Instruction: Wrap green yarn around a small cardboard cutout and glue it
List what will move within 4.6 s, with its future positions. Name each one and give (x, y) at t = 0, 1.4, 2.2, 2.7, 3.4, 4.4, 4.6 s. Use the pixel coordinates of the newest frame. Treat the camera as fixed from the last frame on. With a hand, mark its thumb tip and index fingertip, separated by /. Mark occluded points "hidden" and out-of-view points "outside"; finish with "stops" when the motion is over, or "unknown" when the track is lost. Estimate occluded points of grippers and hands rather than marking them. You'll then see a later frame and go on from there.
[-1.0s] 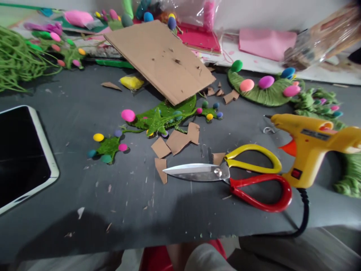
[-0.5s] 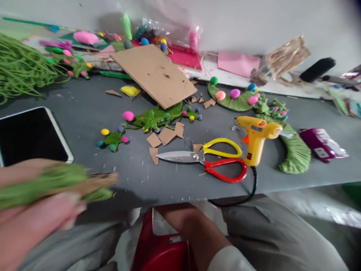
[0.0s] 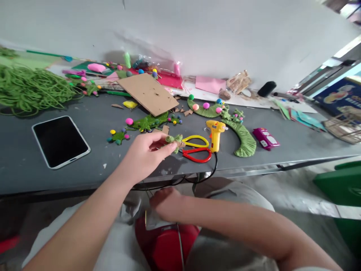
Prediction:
yarn-wrapped cardboard star: (175, 142) (173, 128) (154, 123) (167, 126) (174, 132) (155, 124) (154, 124)
green yarn strand: hidden (189, 160) (197, 134) (174, 165) (180, 157) (186, 147) (188, 144)
left hand: (179, 144)/(177, 147) (176, 128)/(173, 136) (158, 123)/(156, 126) (170, 125)/(171, 127) (179, 132)/(177, 135) (160, 124)/(157, 130) (160, 126)/(157, 130)
right hand: (148, 217)/(152, 207) (186, 136)/(186, 140) (228, 125)/(224, 138) (188, 198)/(191, 199) (182, 153)/(184, 160) (216, 143)/(219, 151) (221, 139)/(218, 145)

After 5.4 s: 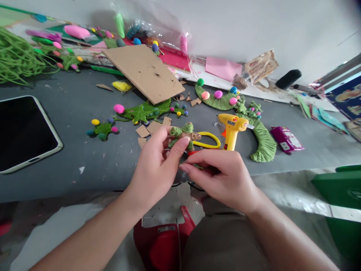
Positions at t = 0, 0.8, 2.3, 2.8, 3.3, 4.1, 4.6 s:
yarn-wrapped cardboard star: (185, 135) (154, 117) (158, 123) (181, 143) (189, 151) (190, 155) (188, 156)
green yarn strand: (186, 167) (193, 151) (188, 157) (191, 164) (198, 157) (197, 175) (196, 176)
left hand: (191, 138)/(186, 140) (163, 119)/(157, 124) (165, 129)/(160, 134) (191, 145)/(187, 145) (199, 159)/(195, 154) (205, 173)/(199, 160) (203, 170)/(195, 164)
right hand: (184, 168)/(187, 173) (231, 142)/(231, 152) (221, 150)/(216, 150) (208, 157)/(209, 157) (206, 153)/(209, 154) (200, 154)/(202, 156) (201, 153)/(203, 154)

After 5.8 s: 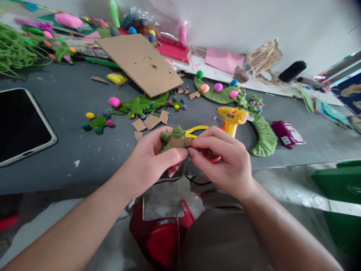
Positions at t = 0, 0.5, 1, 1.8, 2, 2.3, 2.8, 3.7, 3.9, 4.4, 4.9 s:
yarn-wrapped cardboard star: (176, 140) (172, 138) (166, 138) (177, 158) (178, 160) (178, 159) (175, 154) (171, 136) (172, 136) (171, 136) (177, 149)
green yarn strand: (186, 166) (184, 164) (183, 152) (187, 158) (188, 162) (188, 160) (185, 157) (187, 148) (185, 146) (183, 147) (189, 157)
left hand: (188, 150)/(178, 151) (186, 146)/(182, 146) (179, 145)/(180, 144) (189, 167)/(186, 165) (190, 172)/(184, 172) (189, 169)/(186, 171) (186, 162)/(187, 166) (179, 145)/(180, 137) (181, 144)/(180, 138) (180, 141)/(180, 134) (183, 155)/(185, 152)
right hand: (193, 151)/(189, 151) (189, 148)/(187, 147) (186, 152)/(186, 157) (190, 150)/(192, 154) (190, 152)/(191, 155) (190, 153)/(196, 160) (187, 156)/(188, 162) (191, 161)/(190, 145) (188, 158)/(183, 152) (196, 159)/(185, 151) (191, 156)/(185, 163)

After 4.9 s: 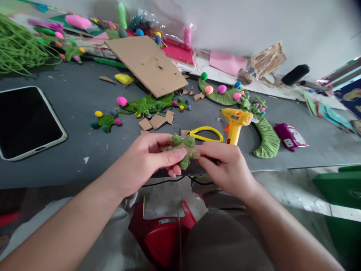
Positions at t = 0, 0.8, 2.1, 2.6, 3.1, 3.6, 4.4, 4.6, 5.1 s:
yarn-wrapped cardboard star: (184, 148) (183, 154) (188, 156) (188, 147) (187, 141) (195, 153) (192, 145) (194, 148) (200, 155)
green yarn strand: (195, 156) (193, 155) (199, 154) (193, 153) (196, 152) (204, 150) (197, 155) (202, 157) (208, 158)
left hand: (190, 153)/(191, 152) (192, 161)/(192, 165) (194, 158)/(194, 158) (194, 151)/(192, 150) (191, 146)/(190, 142) (200, 158)/(196, 156) (202, 150)/(195, 147) (202, 153)/(198, 149) (202, 159)/(203, 155)
right hand: (197, 156)/(190, 162) (199, 153)/(197, 162) (203, 149)/(204, 155) (197, 155)/(195, 160) (201, 159)/(196, 158) (206, 147)/(201, 148) (206, 165)/(196, 165) (208, 165)/(202, 164) (206, 159)/(204, 162)

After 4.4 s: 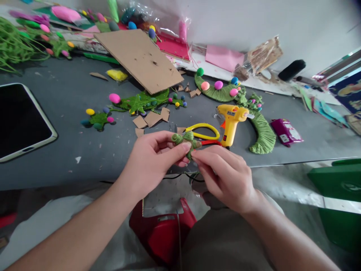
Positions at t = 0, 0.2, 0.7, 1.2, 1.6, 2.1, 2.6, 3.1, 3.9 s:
yarn-wrapped cardboard star: (187, 142) (189, 145) (195, 151) (190, 153) (184, 141) (193, 153) (185, 145) (183, 140) (185, 146)
green yarn strand: (192, 152) (197, 153) (204, 154) (199, 149) (192, 149) (203, 156) (194, 150) stops
left hand: (197, 146)/(190, 144) (197, 150)/(193, 146) (197, 155)/(198, 151) (196, 157)/(193, 156) (193, 147)/(186, 145) (197, 156)/(197, 152) (193, 149)/(187, 148) (189, 145)/(184, 143) (191, 150)/(187, 150)
right hand: (202, 162)/(192, 162) (204, 162)/(197, 161) (201, 155)/(200, 159) (207, 145)/(204, 149) (202, 158)/(193, 160) (198, 153)/(193, 158) (202, 156)/(197, 155) (198, 161)/(190, 160) (199, 149)/(195, 153)

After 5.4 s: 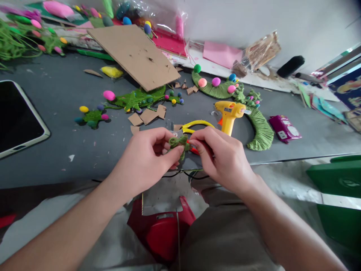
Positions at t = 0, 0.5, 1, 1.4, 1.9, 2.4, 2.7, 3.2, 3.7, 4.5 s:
yarn-wrapped cardboard star: (179, 145) (177, 134) (181, 140) (180, 151) (178, 137) (176, 140) (175, 139) (169, 127) (171, 135) (168, 130)
green yarn strand: (188, 143) (185, 143) (192, 149) (195, 172) (186, 147) (205, 167) (199, 171) (179, 137) (192, 178) (179, 137)
left hand: (187, 148)/(181, 150) (186, 138)/(179, 139) (186, 145)/(182, 145) (186, 157)/(180, 160) (185, 140)/(179, 142) (181, 143)/(179, 142) (182, 145)/(176, 144) (175, 130)/(168, 133) (176, 138)/(173, 137) (176, 134)/(170, 136)
right hand: (196, 141)/(192, 145) (191, 149)/(185, 147) (194, 148)/(188, 155) (197, 148)/(191, 149) (192, 154)/(187, 160) (190, 144)/(187, 147) (188, 136)/(188, 141) (185, 144)/(180, 146) (185, 138)/(179, 140) (185, 144)/(179, 146)

